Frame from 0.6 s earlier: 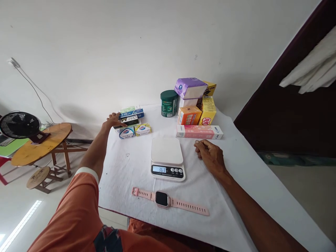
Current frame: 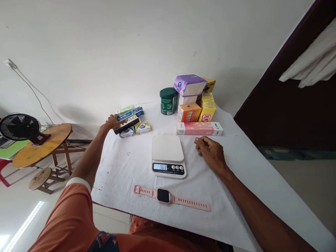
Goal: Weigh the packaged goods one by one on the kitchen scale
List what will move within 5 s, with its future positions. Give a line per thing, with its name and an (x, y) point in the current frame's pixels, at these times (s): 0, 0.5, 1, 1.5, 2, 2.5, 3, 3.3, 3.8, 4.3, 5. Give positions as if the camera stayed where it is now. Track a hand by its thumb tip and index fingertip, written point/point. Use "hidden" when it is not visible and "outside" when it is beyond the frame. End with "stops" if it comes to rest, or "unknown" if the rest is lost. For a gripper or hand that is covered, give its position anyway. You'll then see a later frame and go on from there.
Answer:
blue toothpaste box: (130, 113) (130, 114) (135, 106) (169, 147) (166, 146) (168, 145) (203, 120) (205, 121) stops
black and white R&O box: (127, 125) (127, 124) (127, 124) (127, 124) (127, 124) (127, 124) (127, 124) (127, 124) (129, 122) (130, 123) (168, 145)
left hand: (126, 122)/(119, 119) (122, 120)/(119, 118) (124, 113)/(122, 109) (151, 151)/(152, 142) (151, 141)/(148, 125) (163, 150)/(162, 141) (198, 127)/(199, 117) (197, 127)/(198, 116) (132, 127)/(128, 121) (124, 129)/(123, 125) (159, 149)/(159, 138)
right hand: (195, 138)/(197, 147) (195, 138)/(197, 147) (195, 137)/(198, 146) (212, 129)/(211, 139) (221, 125)/(219, 136) (223, 170)/(228, 180) (227, 177)/(230, 185) (234, 189)/(230, 187) (204, 160)/(208, 167) (197, 151)/(203, 160) (200, 149)/(209, 159)

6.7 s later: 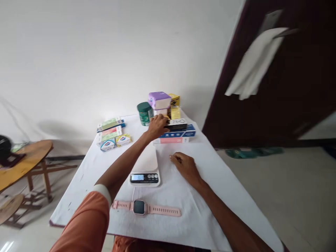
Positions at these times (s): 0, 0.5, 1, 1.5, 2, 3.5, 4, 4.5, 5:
white and blue soap box: (108, 144) (110, 144) (111, 145) (111, 147) (114, 154) (149, 126) (168, 113) (166, 113) (161, 117)
left hand: (168, 130)/(169, 121) (122, 141)/(117, 131) (118, 148)/(112, 139) (114, 152)/(109, 147) (117, 160)/(113, 150) (149, 132)/(146, 121) (165, 117)/(163, 112) (161, 120)/(160, 112) (120, 133)/(117, 127)

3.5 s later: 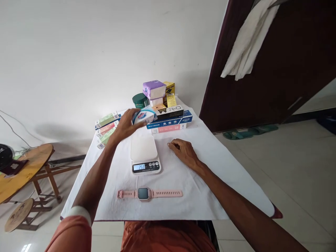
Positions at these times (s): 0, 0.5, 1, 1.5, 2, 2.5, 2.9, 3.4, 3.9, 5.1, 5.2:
white and blue soap box: (144, 116) (162, 102) (161, 102) (156, 107) stops
yellow and white soap box: (122, 134) (122, 134) (122, 134) (122, 134) (124, 133) (138, 144) (142, 149) (138, 149) (144, 143) (170, 105) (170, 105)
left hand: (145, 124)/(142, 113) (160, 107)/(158, 102) (157, 110)/(155, 103) (118, 128)/(114, 123) (129, 138)/(125, 133) (142, 152)/(139, 142) (147, 157)/(144, 145) (136, 135)/(124, 110) (145, 149)/(145, 139) (148, 124)/(143, 113) (135, 128)/(129, 118)

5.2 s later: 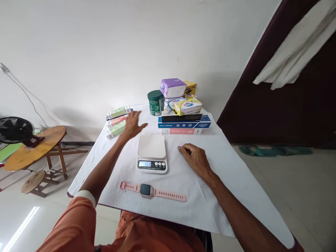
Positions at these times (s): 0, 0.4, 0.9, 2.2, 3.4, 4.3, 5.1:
light green toothpaste box: (117, 129) (118, 129) (117, 137) (149, 145) (200, 135) (190, 137) (190, 137)
pink toothpaste box: (117, 121) (117, 121) (117, 121) (117, 121) (117, 121) (119, 122) (139, 138)
left hand: (147, 124)/(142, 112) (118, 137)/(114, 133) (114, 146)/(111, 140) (137, 144)/(133, 134) (194, 140)/(192, 134) (117, 127)/(110, 122) (129, 147)/(127, 139)
right hand: (180, 147)/(185, 155) (178, 148)/(184, 155) (179, 146)/(187, 155) (180, 148)/(185, 156) (214, 172)/(215, 181) (185, 160)/(190, 166) (188, 159)/(192, 166)

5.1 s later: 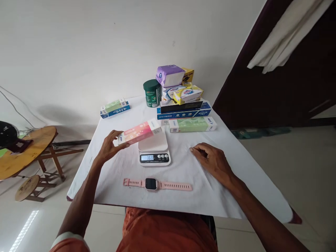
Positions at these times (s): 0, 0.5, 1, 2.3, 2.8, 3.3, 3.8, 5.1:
pink toothpaste box: (138, 132) (193, 121) stops
light green toothpaste box: (114, 106) (114, 106) (114, 106) (114, 106) (114, 106) (115, 114) (117, 124) (189, 111)
blue toothpaste box: (116, 111) (116, 111) (116, 111) (116, 111) (117, 112) (118, 121) (119, 131) (118, 128)
left hand: (128, 143)/(125, 135) (136, 146)/(131, 127) (143, 144)/(139, 128) (120, 116)/(111, 106) (115, 116)/(111, 108) (113, 124)/(110, 120) (114, 135)/(110, 124) (134, 133)/(129, 118)

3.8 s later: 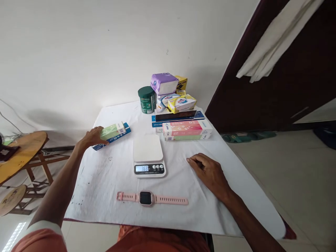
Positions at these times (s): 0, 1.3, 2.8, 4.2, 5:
light green toothpaste box: (111, 132) (185, 123) stops
blue toothpaste box: (113, 139) (110, 139) (111, 135) (146, 153) (160, 139)
left hand: (107, 143)/(103, 131) (127, 144)/(122, 128) (115, 140)/(109, 130) (125, 146)/(117, 124) (146, 149)/(144, 134)

